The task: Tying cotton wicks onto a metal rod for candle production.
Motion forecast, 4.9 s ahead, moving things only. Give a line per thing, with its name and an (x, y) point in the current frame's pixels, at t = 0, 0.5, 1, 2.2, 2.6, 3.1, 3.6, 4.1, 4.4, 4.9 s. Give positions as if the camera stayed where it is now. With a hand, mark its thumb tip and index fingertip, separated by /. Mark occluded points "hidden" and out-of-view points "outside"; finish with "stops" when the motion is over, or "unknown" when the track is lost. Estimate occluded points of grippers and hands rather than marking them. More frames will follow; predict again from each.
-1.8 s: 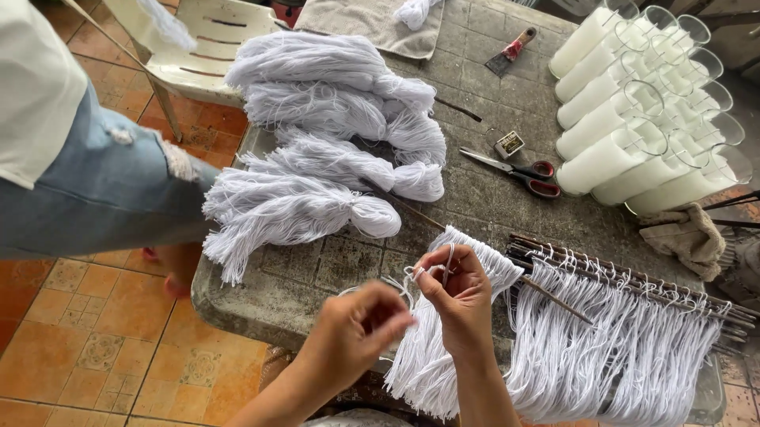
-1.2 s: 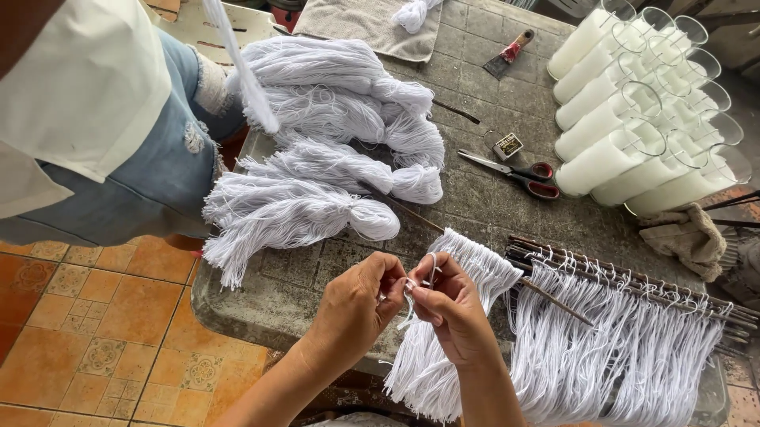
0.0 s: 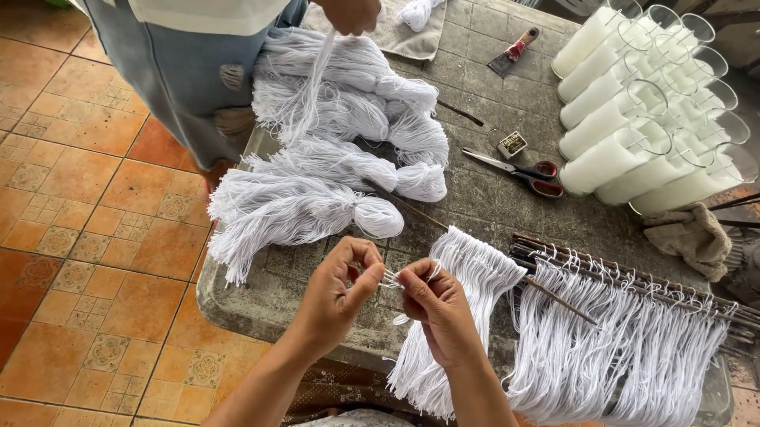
white cotton wick: (392, 279) (386, 275) (390, 278) (388, 274) (389, 273) (396, 276) (395, 288) (411, 282) (515, 278) hidden
left hand: (382, 268)/(376, 276) (363, 253)/(359, 250) (377, 280)/(378, 265) (373, 266)/(374, 271) (372, 278)/(376, 287) (394, 291)/(398, 287) (372, 275)/(373, 299) (376, 294)/(379, 318) (328, 256)/(330, 266) (364, 229)/(365, 227)
right hand: (403, 278)/(407, 283) (404, 282)/(408, 287) (403, 282)/(387, 271) (396, 277)/(394, 277) (401, 276)/(403, 282) (410, 275)/(396, 272) (426, 256)/(427, 262) (463, 251)/(453, 239) (587, 254)/(588, 266) (381, 227)/(373, 232)

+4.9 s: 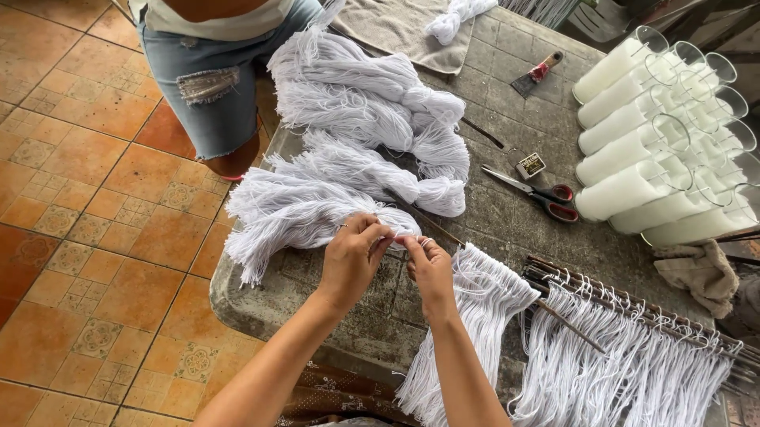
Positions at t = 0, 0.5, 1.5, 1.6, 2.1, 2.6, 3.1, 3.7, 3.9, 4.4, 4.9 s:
white cotton wick: (397, 238) (412, 277) (374, 289) (360, 288) (339, 280) (344, 281) (334, 293) (315, 282) (314, 278) (339, 278) (313, 274)
left hand: (389, 239)/(390, 237) (362, 233)/(377, 217) (318, 283)/(318, 278) (336, 285)/(330, 275) (297, 268)/(289, 267) (303, 272)/(293, 271) (309, 291)/(303, 297) (278, 276)/(281, 286) (278, 274)/(276, 285) (301, 278)/(297, 275) (287, 266)/(288, 264)
right hand: (406, 238)/(396, 242) (479, 381)/(475, 390) (447, 268)/(430, 274) (384, 280)/(378, 283) (368, 291)/(374, 290) (383, 277)/(378, 290) (349, 297)/(352, 297) (336, 294)/(338, 293) (340, 285)/(350, 281) (369, 286)/(384, 282) (332, 284)/(337, 282)

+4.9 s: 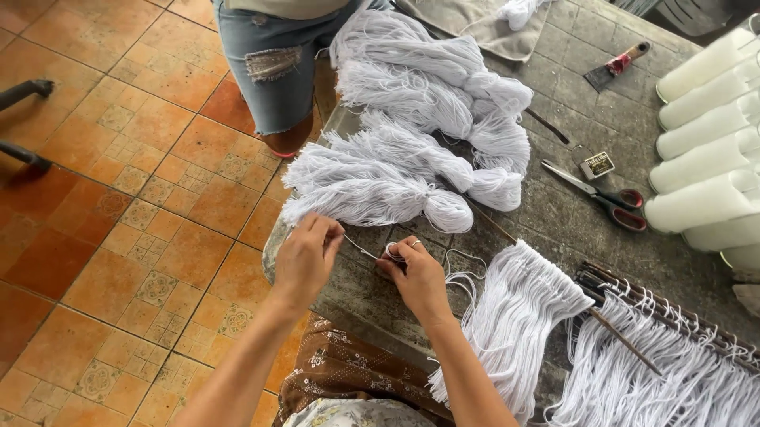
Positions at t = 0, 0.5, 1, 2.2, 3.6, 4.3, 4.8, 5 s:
white cotton wick: (363, 250) (382, 272) (378, 261) (467, 251) (461, 298) (485, 284) (460, 290) (458, 289)
left hand: (339, 239)/(340, 238) (365, 279)/(357, 283) (352, 243)/(344, 242) (366, 241)/(380, 250) (488, 306)/(499, 299) (476, 287)/(490, 276) (458, 277)/(454, 281) (452, 271)/(451, 278)
right hand: (380, 262)/(386, 261) (395, 276)/(403, 275) (400, 279)/(406, 281) (577, 269)/(581, 265) (491, 307)/(493, 294) (486, 291)/(487, 290) (474, 281)/(476, 294) (474, 284)/(464, 292)

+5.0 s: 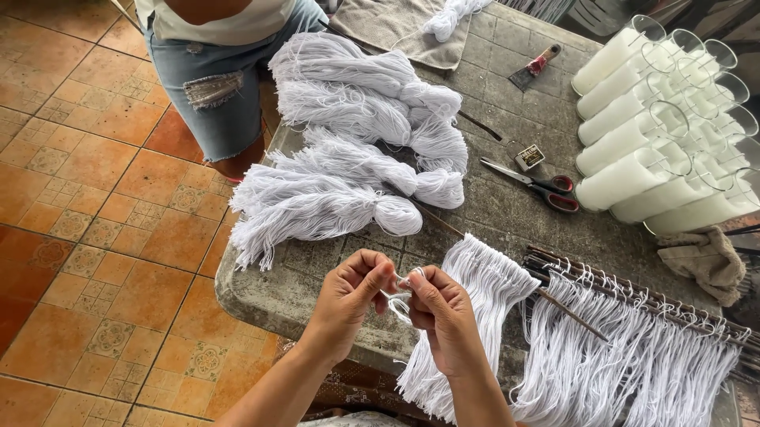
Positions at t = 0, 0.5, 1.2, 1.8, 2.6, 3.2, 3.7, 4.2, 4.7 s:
white cotton wick: (399, 286) (405, 276) (410, 272) (415, 270) (403, 273) (403, 297) (400, 298) hidden hidden
white cotton wick: hidden hidden hidden hidden hidden (392, 216) (389, 215) (399, 259) (416, 262)
left hand: (389, 269)/(391, 276) (402, 272)/(393, 279) (406, 278)/(399, 283) (413, 279)/(412, 244) (327, 303)/(325, 303) (378, 223)/(378, 217) (366, 217)/(376, 207) (350, 209)/(363, 195) (353, 265)/(373, 254)
right hand: (415, 279)/(408, 288) (405, 286)/(403, 272) (417, 270)/(414, 270) (435, 263)/(409, 262) (494, 235)/(486, 236) (401, 218)/(404, 205) (403, 224)/(405, 228) (455, 310)/(463, 319) (482, 268)/(488, 271)

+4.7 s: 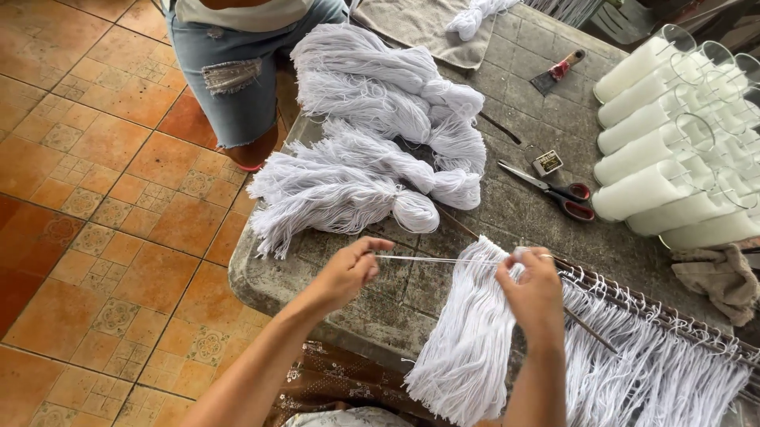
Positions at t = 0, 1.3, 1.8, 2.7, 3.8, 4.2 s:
white cotton wick: (433, 260) (370, 265) (367, 266) (394, 248) (411, 277) (417, 264)
left hand: (371, 259)/(391, 250) (364, 267)/(363, 267) (365, 266)/(364, 273) (308, 245)/(312, 250) (414, 275)/(413, 272) (360, 267)/(367, 277)
right hand: (499, 271)/(504, 274) (369, 274)/(381, 275) (369, 277)/(381, 276) (488, 245)/(501, 252) (401, 295)/(419, 292) (478, 263)/(497, 276)

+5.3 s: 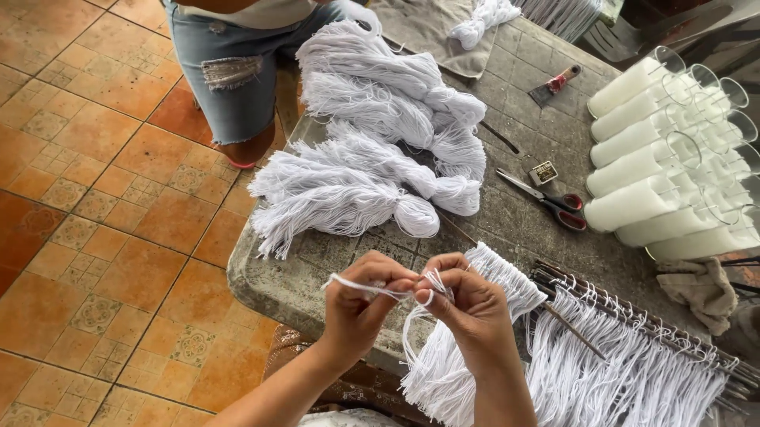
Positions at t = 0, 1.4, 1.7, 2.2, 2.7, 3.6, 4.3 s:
white cotton wick: (392, 293) (438, 290) (433, 282) (428, 279) (423, 270) (440, 274) (436, 269)
left hand: (409, 285)/(409, 283) (429, 279)/(439, 278) (428, 280)/(432, 266) (424, 277)/(427, 270) (408, 258)/(412, 251) (440, 277)/(439, 255) (438, 268)/(439, 269)
right hand: (421, 298)/(419, 290) (451, 288)/(457, 278) (438, 290)/(446, 281) (434, 286)/(415, 279) (433, 280)/(421, 275) (435, 282)/(433, 278) (435, 274)/(435, 262)

